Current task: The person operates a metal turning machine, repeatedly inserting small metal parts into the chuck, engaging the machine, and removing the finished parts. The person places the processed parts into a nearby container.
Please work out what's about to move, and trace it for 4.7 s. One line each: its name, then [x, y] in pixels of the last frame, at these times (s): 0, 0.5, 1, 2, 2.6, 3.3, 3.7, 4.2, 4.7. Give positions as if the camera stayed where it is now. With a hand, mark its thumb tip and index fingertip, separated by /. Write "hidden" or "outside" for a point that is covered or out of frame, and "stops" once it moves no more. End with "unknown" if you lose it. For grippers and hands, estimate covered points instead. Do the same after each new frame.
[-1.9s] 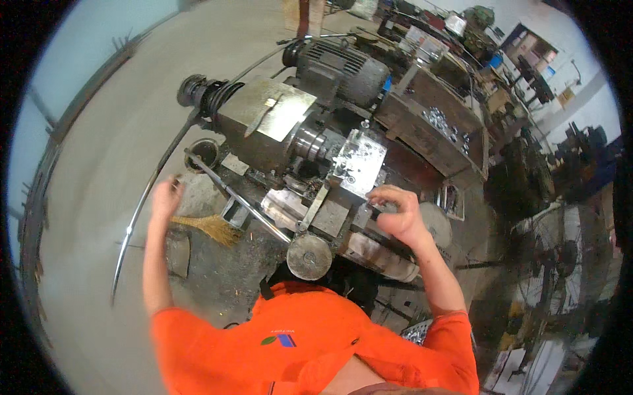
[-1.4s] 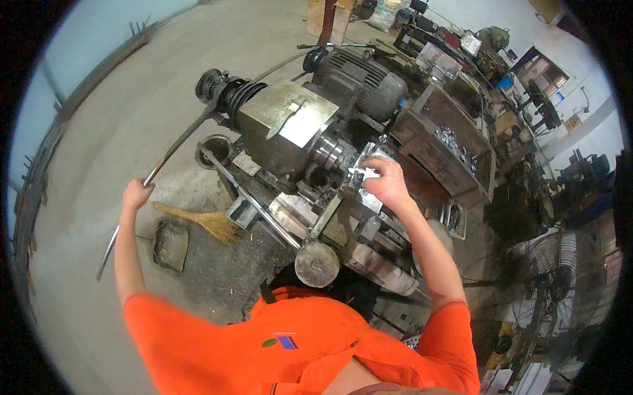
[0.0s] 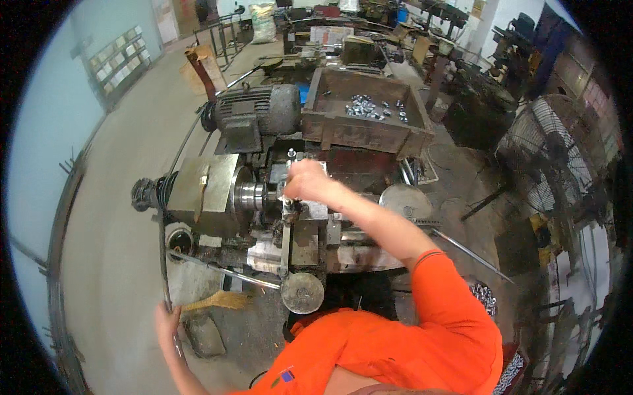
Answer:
long curved steel clamping lever: [162, 232] [157, 230] [147, 226] [161, 237] [165, 246] [166, 252] [147, 241] [148, 247] [148, 247]
small shiny metal part: hidden hidden hidden [464, 287] [280, 190] [275, 193] [279, 189] [271, 197] [271, 197]
left hand: [176, 309]/[168, 305] [166, 280]/[164, 279] [159, 282]/[161, 279] [170, 283]/[172, 285] [184, 318]/[175, 318] [179, 321]/[174, 326] [131, 307]/[129, 305] [229, 288]/[219, 279] [211, 282]/[207, 277]
right hand: [292, 190]/[297, 186] [399, 186]/[394, 171] [450, 306]/[454, 306] [459, 294]/[459, 291] [287, 202]/[284, 197] [271, 201]/[278, 197] [269, 198]/[275, 193] [371, 219]/[367, 213] [466, 261]/[471, 249]

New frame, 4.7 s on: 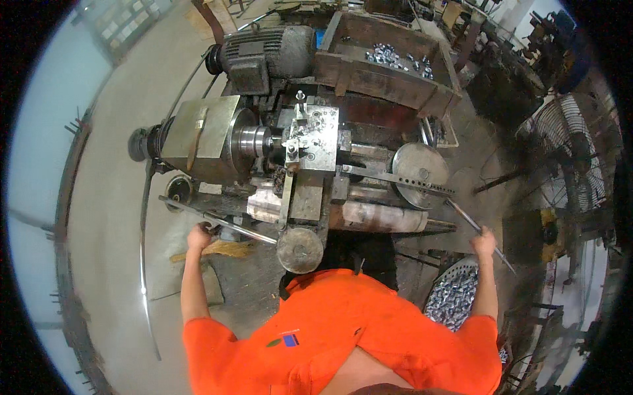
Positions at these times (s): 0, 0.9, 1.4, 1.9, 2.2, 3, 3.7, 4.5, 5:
long curved steel clamping lever: [146, 196] [146, 196] [146, 196] [146, 196] [146, 196] [146, 196] [147, 194] [159, 191] [162, 195]
steel feed lever with large disc hub: [482, 233] [434, 250] [482, 232] [488, 240] stops
small shiny metal part: [277, 141] [277, 141] [277, 141] [277, 141] [277, 141] [270, 142] [278, 140] [358, 77] hidden
left hand: [211, 231]/[207, 226] [191, 201]/[191, 203] [197, 200]/[199, 204] [229, 230]/[218, 231] [235, 231]/[227, 235] [135, 241]/[133, 241] [145, 251]/[143, 262] [174, 235]/[173, 235] [166, 232]/[166, 235]
right hand: [475, 239]/[481, 227] [426, 278]/[428, 276] [477, 233]/[483, 222] [429, 253]/[434, 239] [417, 250]/[417, 240] [277, 156]/[277, 150] [278, 157]/[280, 150] [360, 93]/[357, 84] [441, 176]/[440, 159]

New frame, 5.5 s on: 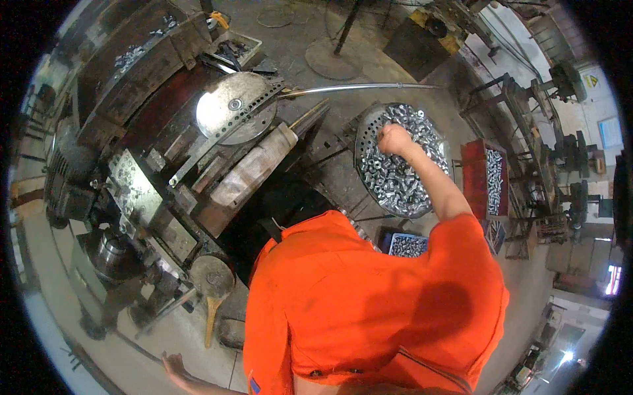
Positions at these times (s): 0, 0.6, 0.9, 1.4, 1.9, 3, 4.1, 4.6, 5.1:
long curved steel clamping lever: [124, 339] [124, 339] [124, 339] [124, 339] [124, 339] [129, 345] [133, 349] stops
steel feed lever with large disc hub: [363, 87] [363, 87] [363, 87] [363, 87] [363, 87] [363, 87] [363, 87] [363, 87] [344, 126]
sliding steel tool block: [135, 190] [135, 190] [135, 190] [135, 190] [135, 190] [135, 190] [135, 190] [135, 190] [124, 208]
small shiny metal part: hidden hidden [372, 132] [364, 107] [293, 114] [123, 224] stops
left hand: [165, 356]/[163, 351] [168, 362]/[165, 356] [165, 358]/[166, 353] [163, 357]/[164, 352] [164, 357]/[166, 351] [195, 362]/[197, 369] [163, 357]/[159, 360] [189, 310]/[183, 311] [148, 322]/[156, 320]
right hand: [384, 142]/[383, 138] [371, 144]/[374, 135] [371, 146]/[376, 135] [390, 112]/[370, 106] [314, 127]/[295, 131] [123, 229]/[124, 225] [135, 193]/[123, 194] [316, 92]/[308, 76] [361, 142]/[364, 137]

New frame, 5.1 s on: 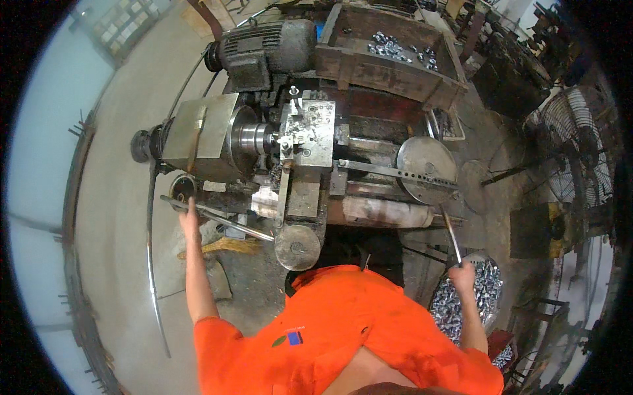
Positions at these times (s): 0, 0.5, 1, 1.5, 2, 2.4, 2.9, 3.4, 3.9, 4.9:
long curved steel clamping lever: [150, 197] [150, 197] [150, 197] [150, 197] [150, 197] [150, 197] [153, 194] [152, 196] [162, 187] [161, 196]
steel feed lever with large disc hub: [456, 247] [440, 247] [480, 231] [492, 228] stops
small shiny metal part: [275, 138] [275, 138] [275, 138] [275, 138] [275, 138] [275, 138] [279, 135] [272, 136] [286, 131] hidden
left hand: [189, 199]/[194, 204] [193, 198]/[195, 201] [199, 199]/[201, 203] [230, 225]/[222, 227] [237, 230]/[229, 229] [217, 230]/[211, 225] [152, 248]/[145, 254] [158, 248]/[152, 252] [179, 254]/[170, 256] [227, 209]/[223, 199]
right hand: [455, 267]/[458, 266] [431, 276]/[432, 272] [479, 240]/[487, 229] [449, 244]/[460, 227] [433, 242]/[434, 230] [384, 166]/[374, 146] [282, 149]/[282, 145] [274, 153]/[278, 146] [295, 137]/[300, 130] [479, 233]/[479, 225]

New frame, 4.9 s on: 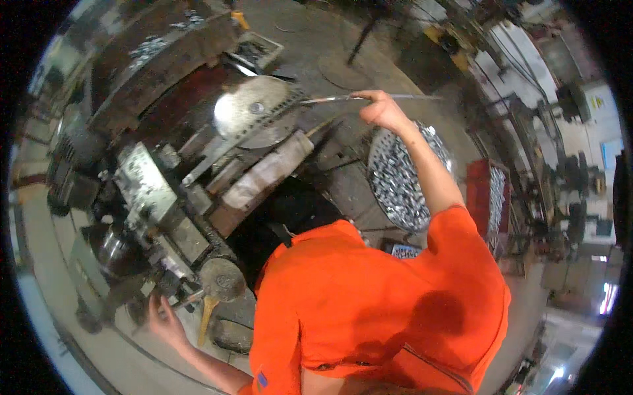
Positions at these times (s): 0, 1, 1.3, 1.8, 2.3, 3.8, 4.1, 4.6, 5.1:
steel feed lever with large disc hub: [366, 97] [366, 97] [366, 97] [366, 97] hidden [382, 102] [383, 116] [347, 159] [367, 123]
small shiny metal part: hidden [386, 149] [335, 129] [129, 211] [126, 212] [137, 207] stops
left hand: [161, 295]/[152, 291] [170, 268]/[168, 268] [173, 273]/[169, 269] [175, 369]/[170, 370] [189, 360]/[188, 366] [184, 301]/[177, 301] [152, 312]/[156, 311] [144, 302]/[143, 302] [148, 305]/[148, 305]
right hand: [366, 115]/[362, 108] [395, 153]/[383, 148] [362, 143]/[341, 136] [147, 216]/[138, 216] [130, 217]/[128, 214] [338, 102]/[332, 86] [381, 121]/[384, 115] [361, 181]/[362, 178] [379, 132]/[381, 121]

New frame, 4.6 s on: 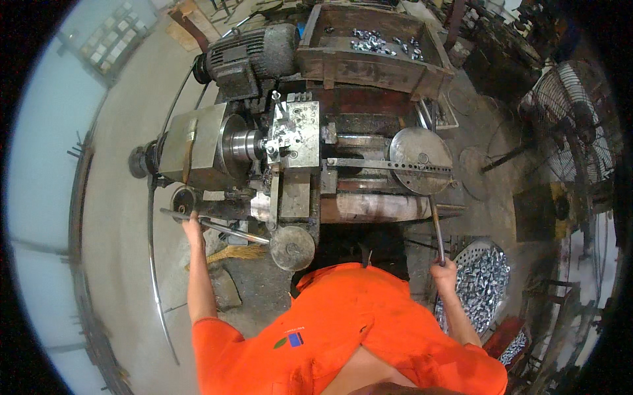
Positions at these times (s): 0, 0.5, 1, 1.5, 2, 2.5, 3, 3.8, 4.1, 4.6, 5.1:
steel feed lever with large disc hub: [440, 242] [470, 226] [487, 220] stops
left hand: [194, 209]/[192, 208] [195, 213]/[193, 213] [226, 237]/[217, 237] [238, 240]/[229, 236] [174, 234]/[169, 228] [151, 261]/[148, 269] [179, 256]/[174, 266] [177, 257]/[166, 258] [178, 260]/[165, 258] [244, 211]/[242, 200] [248, 221]/[246, 211]
right hand: [435, 266]/[436, 265] [472, 239]/[479, 232] [457, 218]/[476, 197] [462, 220]/[477, 198] [332, 150]/[325, 132] [259, 157]/[263, 151] [264, 158]/[265, 151] [370, 80]/[367, 49] [414, 128]/[413, 104] [475, 258]/[476, 255] [461, 272]/[464, 268]

